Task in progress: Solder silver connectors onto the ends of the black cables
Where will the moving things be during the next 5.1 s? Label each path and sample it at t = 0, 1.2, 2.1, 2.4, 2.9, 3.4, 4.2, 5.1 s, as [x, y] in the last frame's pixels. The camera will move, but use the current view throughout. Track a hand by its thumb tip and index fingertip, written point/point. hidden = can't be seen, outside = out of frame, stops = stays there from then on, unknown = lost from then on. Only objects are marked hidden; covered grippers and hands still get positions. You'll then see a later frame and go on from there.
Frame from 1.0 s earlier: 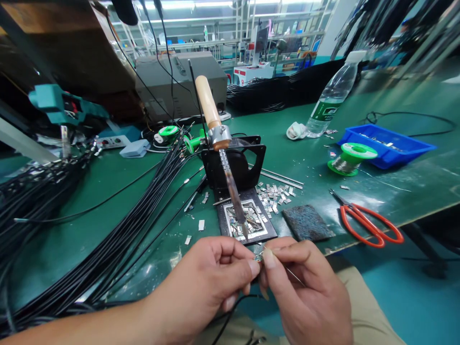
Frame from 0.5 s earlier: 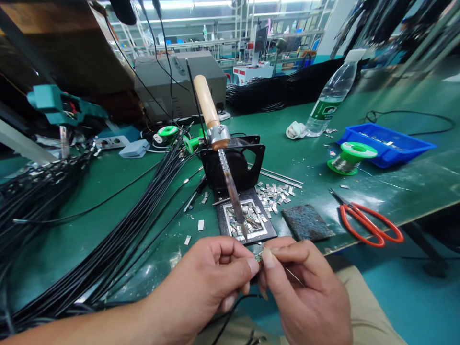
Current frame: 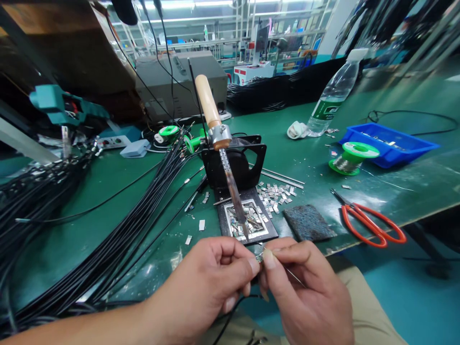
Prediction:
black cable with silver connector: [258, 257] [266, 278] [267, 285] [266, 284] [265, 283] [269, 283] [268, 277] [252, 251]
short piece of solder wire: [293, 274] [296, 273] [290, 312] [286, 311] [281, 309] hidden hidden hidden
left hand: [274, 263]/[254, 278] [292, 295]/[268, 295] [297, 309]/[269, 303] [291, 309]/[269, 304] [279, 305]/[269, 305] [281, 298]/[268, 305] [288, 295]/[258, 297] [255, 258]/[244, 270]
right hand: [266, 256]/[273, 269] [298, 279]/[299, 291] [286, 307]/[278, 292] [291, 301]/[275, 287] [289, 313]/[272, 291] [286, 279]/[279, 281] [271, 275]/[269, 302] [252, 244]/[258, 273]

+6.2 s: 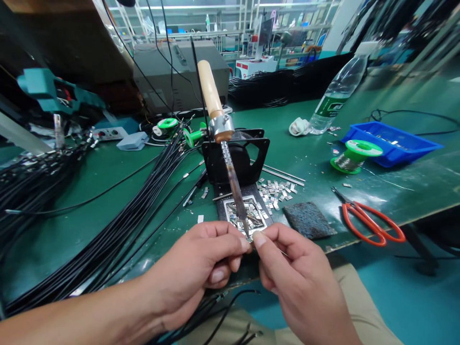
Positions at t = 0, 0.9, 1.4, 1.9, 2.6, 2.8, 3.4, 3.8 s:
black cable with silver connector: [249, 241] [251, 241] [250, 240] [249, 239] [250, 239] [251, 238] [253, 245] [259, 254]
short piece of solder wire: [283, 252] [282, 252] hidden hidden hidden hidden [289, 262] hidden
left hand: [254, 244]/[237, 254] [251, 245]/[236, 255] [250, 246]/[235, 254] [255, 243]/[238, 254] [255, 244]/[238, 255] [256, 245]/[239, 256] [261, 250]/[242, 264] [285, 274]/[254, 270]
right hand: [253, 232]/[255, 256] [253, 230]/[255, 256] [253, 230]/[255, 256] [252, 230]/[255, 256] [253, 230]/[255, 255] [255, 230]/[257, 256] [257, 238]/[254, 263] [263, 250]/[256, 265]

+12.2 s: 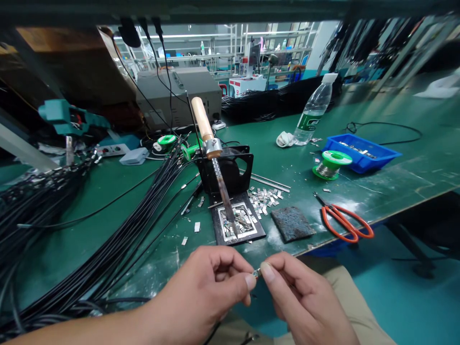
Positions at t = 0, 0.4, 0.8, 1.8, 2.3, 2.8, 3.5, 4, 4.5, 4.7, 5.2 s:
black cable with silver connector: [257, 273] [256, 272] [255, 272] [252, 269] [250, 263] [245, 251] [241, 242] [240, 240] stops
left hand: [274, 285]/[257, 285] [270, 284]/[253, 287] [272, 284]/[252, 287] [261, 279]/[247, 281] [255, 265]/[241, 273] [249, 257]/[233, 264] [244, 247]/[227, 256] [242, 244]/[226, 254] stops
right hand: [261, 263]/[260, 290] [258, 263]/[260, 290] [258, 262]/[258, 289] [255, 261]/[261, 288] [250, 255]/[256, 282] [246, 243]/[252, 270] [242, 233]/[247, 258] [241, 229]/[245, 253] stops

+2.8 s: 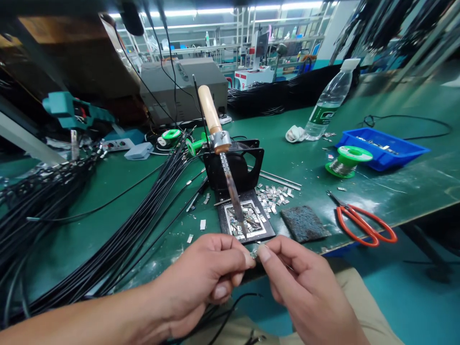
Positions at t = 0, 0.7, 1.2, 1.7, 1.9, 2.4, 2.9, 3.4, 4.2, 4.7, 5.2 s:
black cable with silver connector: [254, 253] [250, 243] [249, 241] [249, 240] [249, 239] [248, 238] [249, 238] [249, 239] [258, 258] [259, 261] [260, 264]
left hand: [260, 260]/[241, 266] [254, 250]/[236, 258] [252, 246]/[235, 256] [251, 245]/[235, 256] [251, 245]/[235, 256] [250, 245]/[234, 256] [250, 243]/[234, 256] [251, 245]/[235, 257] [273, 263]/[250, 273] unknown
right hand: [257, 244]/[262, 273] [252, 233]/[256, 260] [251, 230]/[254, 254] [250, 229]/[255, 253] [249, 229]/[254, 254] [251, 228]/[256, 252] [250, 228]/[256, 251] [251, 231]/[257, 254] [261, 252]/[259, 272] unknown

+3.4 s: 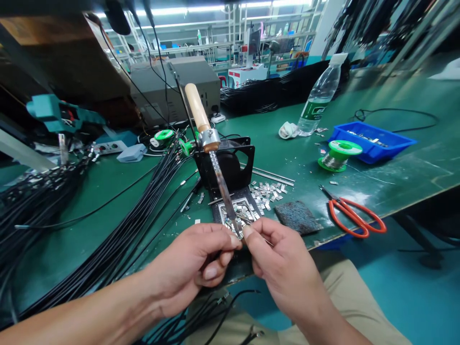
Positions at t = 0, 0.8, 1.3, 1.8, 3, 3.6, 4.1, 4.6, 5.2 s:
black cable with silver connector: [241, 237] [249, 255] [250, 258] [251, 261] stops
left hand: [243, 242]/[226, 255] [262, 259]/[242, 270] unknown
right hand: [243, 228]/[249, 251] [253, 249]/[252, 269] unknown

